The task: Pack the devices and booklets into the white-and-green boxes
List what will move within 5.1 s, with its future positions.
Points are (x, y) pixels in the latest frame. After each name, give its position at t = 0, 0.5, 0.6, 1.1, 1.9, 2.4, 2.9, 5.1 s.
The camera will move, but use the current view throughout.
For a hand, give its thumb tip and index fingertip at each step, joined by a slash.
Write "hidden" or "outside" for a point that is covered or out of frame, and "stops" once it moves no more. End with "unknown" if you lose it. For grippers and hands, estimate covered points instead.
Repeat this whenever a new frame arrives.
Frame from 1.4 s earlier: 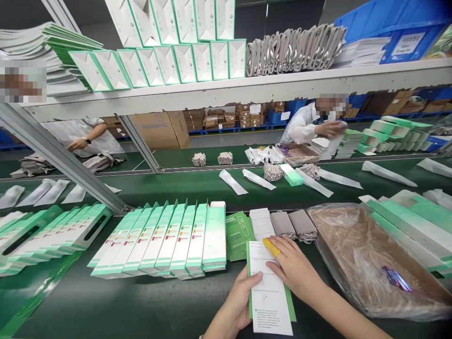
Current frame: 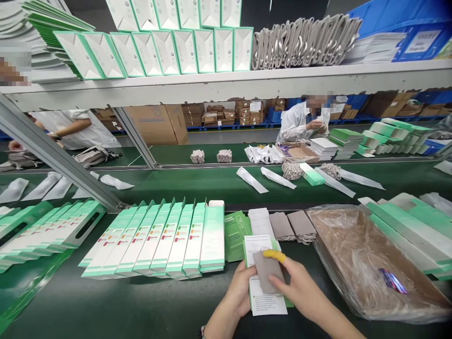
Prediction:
green booklet: (280, 268) (289, 300) (287, 294) (295, 295) (312, 298) (297, 309) hidden (276, 279)
white instruction leaflet: (263, 282) (268, 297) (266, 293) (274, 291) (290, 286) (278, 289) (252, 293) hidden
grey cloth pouch: (269, 271) (270, 277) (268, 272) (272, 279) (281, 297) (272, 316) (257, 280) hidden
device in white sleeve: (251, 180) (251, 180) (251, 180) (255, 169) (304, 262) (299, 291) outside hidden
right hand: (274, 272)/(266, 253) (272, 283)/(263, 260) (270, 277)/(260, 254) (253, 171)/(256, 168) (269, 209)/(276, 212) (279, 245)/(270, 231) (281, 259)/(271, 239) (278, 262)/(277, 252)

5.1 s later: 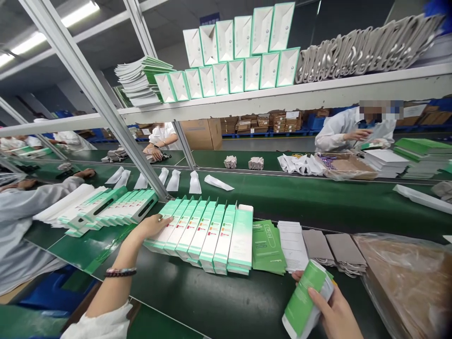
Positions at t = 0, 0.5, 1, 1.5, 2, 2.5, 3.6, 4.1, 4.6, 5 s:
green booklet: (307, 299) (311, 292) (332, 293) (358, 282) (320, 269) (290, 298) hidden hidden hidden hidden
device in white sleeve: hidden hidden hidden (346, 315) (338, 274) (299, 286) (287, 303) (289, 302) (288, 291) hidden
white-and-green box: (160, 221) (151, 212) (305, 286) (298, 297) (295, 292) (297, 296) (294, 301) (293, 300) (289, 289) (290, 293)
blue battery pack: outside outside outside outside outside outside outside outside (384, 316) (288, 294)
left hand: (171, 216)/(162, 217) (156, 214)/(145, 214) (300, 311)/(282, 255) (293, 308)/(292, 273) (297, 304)/(289, 271) (311, 319)/(294, 270) (302, 322)/(286, 285) (301, 327)/(286, 284) (302, 313)/(284, 275) (306, 315)/(290, 275)
right hand: (311, 281)/(310, 271) (316, 277)/(311, 267) (317, 301)/(303, 265) (384, 266)/(369, 250) (324, 275)/(324, 253) (300, 315)/(295, 261) (396, 309)/(378, 287) outside unknown

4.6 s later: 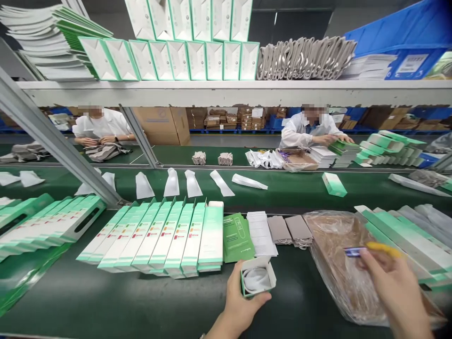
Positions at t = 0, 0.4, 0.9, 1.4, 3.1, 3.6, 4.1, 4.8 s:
white-and-green box: (257, 278) (256, 288) (259, 286) (265, 273) (265, 261) (255, 179) (295, 178) (295, 178)
blue battery pack: (327, 276) (256, 284) (256, 281) hidden hidden hidden hidden hidden
green booklet: (237, 235) (237, 235) (237, 235) (237, 235) (237, 235) (237, 235) (233, 236) (254, 305)
left hand: (268, 295)/(253, 264) (272, 297)/(258, 263) (241, 284)/(255, 262) (254, 288)/(257, 282) (246, 331)/(246, 299) unknown

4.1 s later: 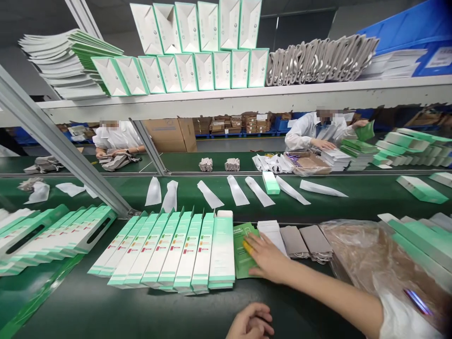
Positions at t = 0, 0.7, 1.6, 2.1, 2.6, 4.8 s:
green booklet: (245, 250) (275, 336) (295, 308) outside (306, 329) (304, 292)
white instruction leaflet: (271, 234) (275, 248) (281, 324) (290, 332) (287, 332) (293, 284)
grey cloth pouch: (294, 240) (294, 240) (294, 240) (294, 240) (291, 240) (284, 295)
device in white sleeve: (210, 194) (210, 194) (210, 194) (210, 194) (210, 194) (297, 243)
left hand: (265, 324)/(269, 313) outside/(287, 326) (271, 297)/(286, 300) (279, 303)/(281, 293) (277, 311)/(278, 301) (291, 318)/(286, 275)
right hand: (249, 272)/(242, 247) (284, 268)/(277, 258) outside (288, 286)/(276, 265) (296, 244)/(293, 228) (288, 217)/(298, 226)

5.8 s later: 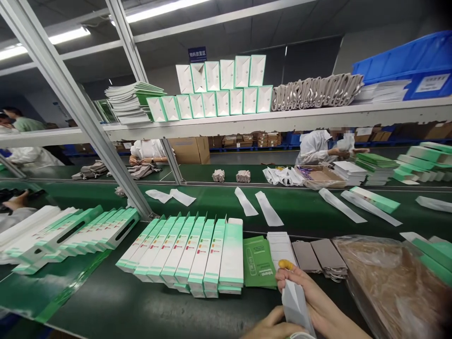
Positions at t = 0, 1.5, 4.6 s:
white instruction leaflet: (300, 335) (272, 333) hidden
device in white sleeve: (297, 303) (286, 311) (342, 329)
white-and-green box: (138, 243) (138, 243) (270, 319)
left hand: outside/(311, 337) (267, 284)/(276, 285) (276, 337)/(270, 298)
right hand: (280, 270)/(283, 268) (280, 285)/(277, 264) (350, 271)/(338, 253)

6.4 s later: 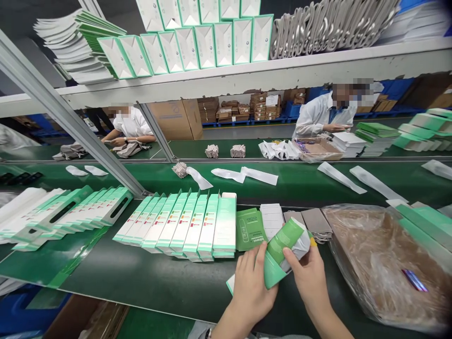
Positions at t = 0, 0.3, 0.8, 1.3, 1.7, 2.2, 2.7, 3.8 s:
green booklet: (285, 241) (281, 269) (272, 272) hidden hidden hidden hidden hidden
device in white sleeve: (300, 245) (298, 266) (281, 268) (266, 271) (261, 274) (268, 272) (269, 268) hidden
white-and-green box: (263, 271) (266, 284) (269, 274) (266, 272) (265, 271) (269, 271) (271, 267) (271, 265)
blue battery pack: (415, 281) (415, 281) (415, 281) (415, 281) (415, 281) (415, 281) (407, 270) (268, 263)
left hand: (270, 277)/(266, 242) (287, 309)/(277, 262) (287, 293)/(276, 259) (278, 287)/(268, 263) (278, 284)/(270, 259) (278, 285)/(269, 257) (280, 281)/(269, 256) (279, 280)/(271, 253)
right hand: (284, 245)/(291, 233) (285, 285)/(278, 249) (286, 273)/(273, 257) (281, 282)/(272, 268) (267, 284)/(259, 279) (287, 283)/(275, 276) (409, 257)/(416, 271) (272, 281)/(266, 276)

